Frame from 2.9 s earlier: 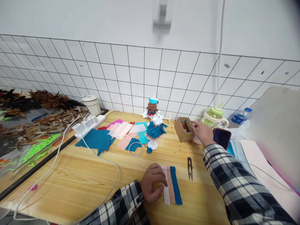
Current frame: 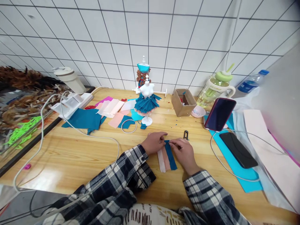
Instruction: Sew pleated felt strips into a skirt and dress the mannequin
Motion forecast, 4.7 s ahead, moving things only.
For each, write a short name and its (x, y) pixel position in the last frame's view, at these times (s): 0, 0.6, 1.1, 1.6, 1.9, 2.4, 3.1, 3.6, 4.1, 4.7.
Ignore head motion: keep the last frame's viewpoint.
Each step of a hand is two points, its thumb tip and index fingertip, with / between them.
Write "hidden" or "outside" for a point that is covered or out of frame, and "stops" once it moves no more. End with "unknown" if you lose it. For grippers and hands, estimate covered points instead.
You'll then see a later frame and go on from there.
pink, peach and teal striped fabric piece: (166, 157) (166, 157) (163, 159) (161, 157) (160, 157) (160, 158) (162, 155) (164, 157) stops
left hand: (164, 142)/(167, 138) (165, 143)/(167, 143) (166, 144)/(167, 143) (165, 142)/(166, 142) (164, 141)/(166, 141) (166, 143)/(166, 141) (163, 141)/(164, 141) (164, 144)/(164, 143) (159, 142)/(162, 140) (158, 148)/(159, 150)
right hand: (171, 143)/(169, 143) (170, 143)/(168, 143) (171, 146)/(166, 143) (172, 147)/(165, 143) (171, 145)/(170, 137) (169, 143)/(167, 141) (169, 144)/(168, 140) (169, 145)/(167, 144) (169, 145)/(167, 145) (176, 145)/(170, 142)

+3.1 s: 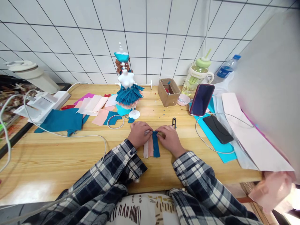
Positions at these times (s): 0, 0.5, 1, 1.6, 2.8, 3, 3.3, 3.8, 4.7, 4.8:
pink, peach and teal striped fabric piece: (151, 146) (154, 147) (153, 146) (154, 148) (160, 105) (148, 123) (149, 128) stops
left hand: (152, 132)/(152, 132) (152, 135)/(153, 134) (147, 134)/(150, 132) (147, 140)/(149, 141) (137, 127)/(137, 121) (150, 139)/(150, 130) (150, 138)/(148, 140) (150, 137)/(148, 137) stops
right hand: (158, 134)/(156, 131) (158, 135)/(156, 135) (158, 135)/(155, 136) (164, 134)/(159, 133) (163, 120)/(163, 121) (155, 133)/(156, 134) (154, 139)/(154, 136) (155, 137)/(155, 137) (155, 135)/(155, 134) (157, 134)/(155, 131)

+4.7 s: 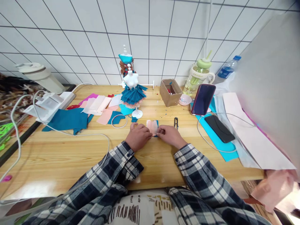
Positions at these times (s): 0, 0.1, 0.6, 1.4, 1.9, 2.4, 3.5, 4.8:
pink, peach and teal striped fabric piece: (152, 128) (153, 128) (151, 128) (153, 149) (154, 148) (153, 147) (151, 147) (153, 132)
right hand: (158, 134)/(158, 133) (159, 133)/(158, 129) (158, 135)/(155, 134) (157, 137)/(153, 138) (158, 138)/(156, 138) (159, 138)/(157, 139) (155, 139)/(156, 140) (158, 141)/(156, 138)

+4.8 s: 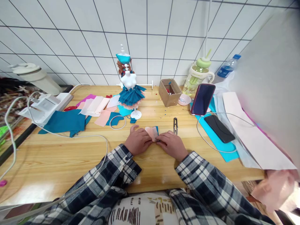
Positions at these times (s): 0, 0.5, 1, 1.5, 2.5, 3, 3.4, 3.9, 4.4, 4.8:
pink, peach and teal striped fabric piece: (152, 133) (153, 134) (153, 134) (153, 134) (156, 144) (155, 143) (155, 143) (156, 144) (157, 138) (153, 137)
left hand: (152, 141)/(152, 141) (152, 140)/(151, 140) (150, 138)/(149, 139) (152, 141)/(153, 141) (153, 138)/(152, 139) (150, 137)/(150, 137) (149, 138)/(150, 137) (147, 140)/(153, 141) (149, 133)/(151, 133) (118, 128)/(120, 125)
right hand: (157, 142)/(155, 139) (158, 139)/(156, 140) (159, 139)/(158, 141) (158, 138)/(158, 138) (157, 140)/(154, 139) (158, 136)/(156, 135) (160, 136)/(156, 135) (165, 141)/(157, 139) (167, 131)/(160, 128) (175, 128)/(169, 127)

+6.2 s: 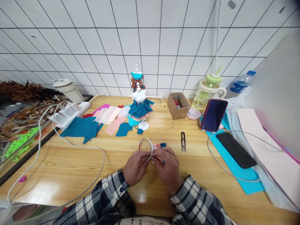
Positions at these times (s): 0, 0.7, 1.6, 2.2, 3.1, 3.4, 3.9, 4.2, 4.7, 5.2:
thin white tape roll: (146, 149) (146, 150) (132, 140) (123, 135) stops
left hand: (147, 161)/(150, 156) (149, 160)/(151, 156) (128, 145)/(131, 144) (143, 154)/(145, 150) (147, 152)/(154, 149) (145, 156)/(156, 151) (151, 159)/(156, 154) (150, 156)/(154, 155) (145, 155)/(150, 155) (145, 152)/(149, 153)
right hand: (153, 156)/(151, 157) (155, 155)/(151, 154) (158, 157)/(154, 157) (157, 158)/(154, 158) (157, 154)/(154, 151) (156, 154)/(153, 151) (157, 154)/(155, 155) (158, 152)/(158, 152) (178, 110)/(181, 110) (181, 101)/(179, 100)

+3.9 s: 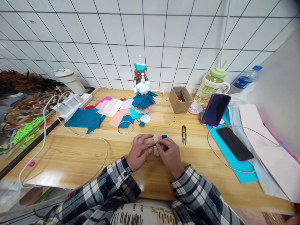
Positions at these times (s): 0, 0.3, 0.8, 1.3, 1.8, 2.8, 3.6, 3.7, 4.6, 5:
pink, peach and teal striped fabric piece: (158, 143) (158, 144) (159, 145) (159, 145) (159, 145) (158, 140) (162, 146) (162, 147) (165, 148) (165, 147)
left hand: (152, 149)/(158, 144) (152, 146)/(156, 146) (147, 145)/(151, 145) (147, 143)/(150, 144) (146, 141)/(149, 142) (148, 146)/(151, 147) (163, 140)/(162, 137) (163, 140)/(162, 137) (166, 140)/(165, 140) (165, 140)/(165, 140)
right hand: (158, 144)/(156, 146) (159, 143)/(159, 143) (181, 103)/(184, 103) (184, 95)/(182, 94) (170, 118)/(166, 115) (153, 147)/(151, 147) (169, 142)/(166, 142) stops

